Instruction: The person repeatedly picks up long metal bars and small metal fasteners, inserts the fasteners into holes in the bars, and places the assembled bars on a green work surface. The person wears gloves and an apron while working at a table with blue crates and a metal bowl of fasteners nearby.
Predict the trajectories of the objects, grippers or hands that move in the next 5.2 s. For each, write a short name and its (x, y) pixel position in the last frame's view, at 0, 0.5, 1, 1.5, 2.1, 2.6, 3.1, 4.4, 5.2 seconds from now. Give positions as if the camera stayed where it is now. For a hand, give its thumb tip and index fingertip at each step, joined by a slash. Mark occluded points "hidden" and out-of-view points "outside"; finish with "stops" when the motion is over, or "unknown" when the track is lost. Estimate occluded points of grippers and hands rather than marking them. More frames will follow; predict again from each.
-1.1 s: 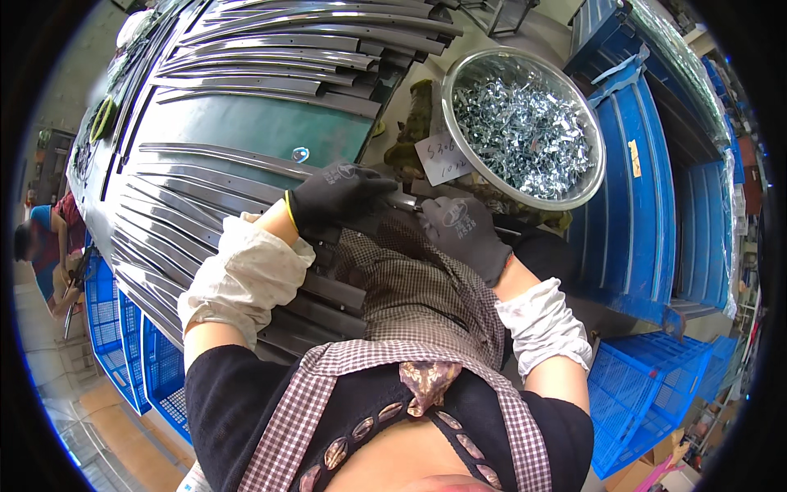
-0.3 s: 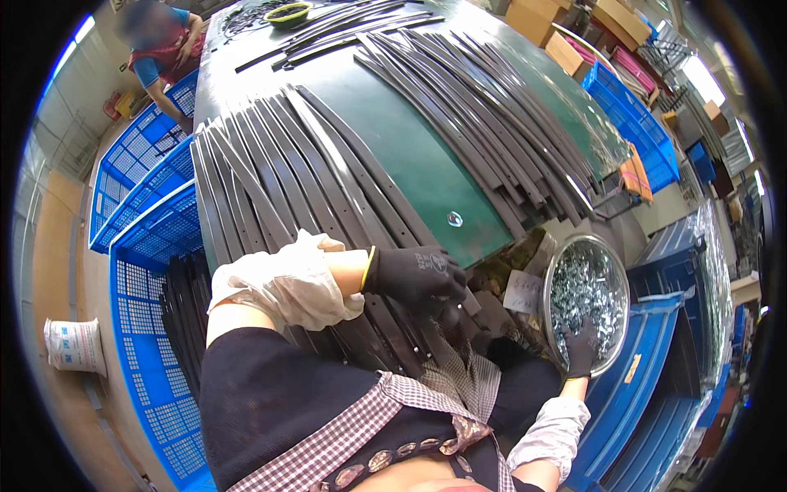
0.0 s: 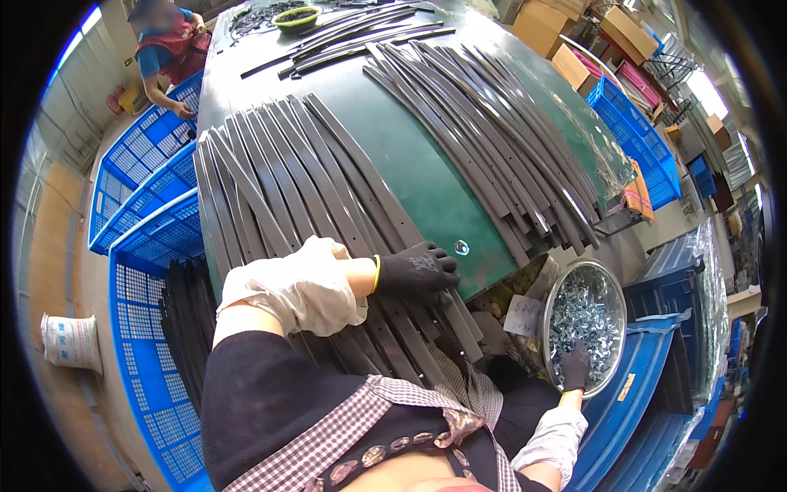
long dark metal bar: (384, 197) (423, 226) stops
long dark metal bar: (437, 138) (437, 138) (424, 138) (444, 177) (446, 196) (452, 207) (465, 227) (436, 217) (421, 213)
thin metal hand tool: hidden hidden hidden (575, 378) (550, 377) (544, 335) (506, 355) (511, 312) (505, 334)
small metal fastener: hidden hidden hidden hidden hidden (529, 323) (496, 347) (508, 304) (500, 327)
left hand: (441, 300)/(455, 282) (435, 276)/(439, 269) (465, 205)/(486, 183) (482, 285)/(493, 275) (482, 281)/(500, 269) (488, 289)/(497, 276) (476, 348)/(493, 344) (485, 315)/(508, 305) (488, 316)/(510, 306)
right hand: (561, 352)/(573, 344) (577, 345)/(577, 344) (577, 352)/(582, 344) (567, 377)/(563, 371) (535, 378)/(533, 369) (530, 336)/(527, 327) (493, 359)/(493, 349) (503, 328)/(505, 323) (505, 342)/(507, 345)

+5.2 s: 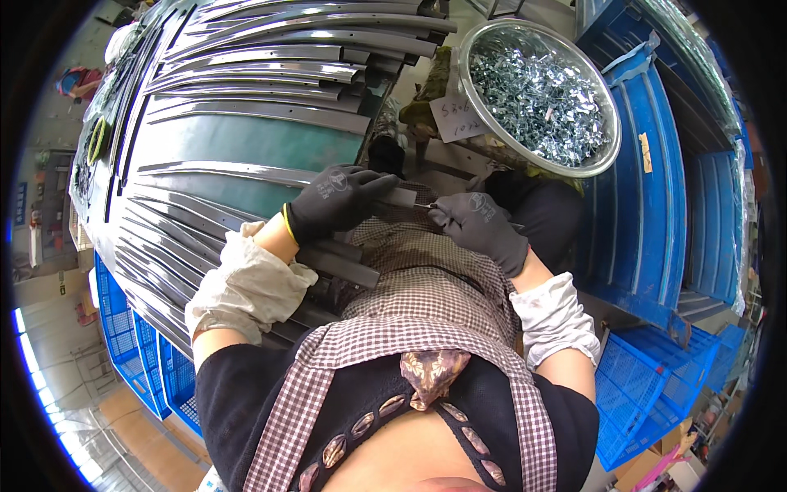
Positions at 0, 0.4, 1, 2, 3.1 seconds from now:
long dark metal bar: (261, 173) (255, 178) (225, 184) stops
long dark metal bar: (258, 111) (258, 111) (258, 111) (236, 164) (269, 157)
thin metal hand tool: (427, 207) (446, 200) hidden (581, 118) (420, 228)
left hand: (383, 209)/(396, 179) (380, 214)/(394, 186) (292, 182)/(295, 162) (347, 182)/(347, 162) (395, 261)/(408, 250)
right hand: (432, 215)/(441, 213) (458, 206)/(467, 199) (538, 135)/(544, 124) (566, 117)/(562, 117) (410, 266)/(414, 216)

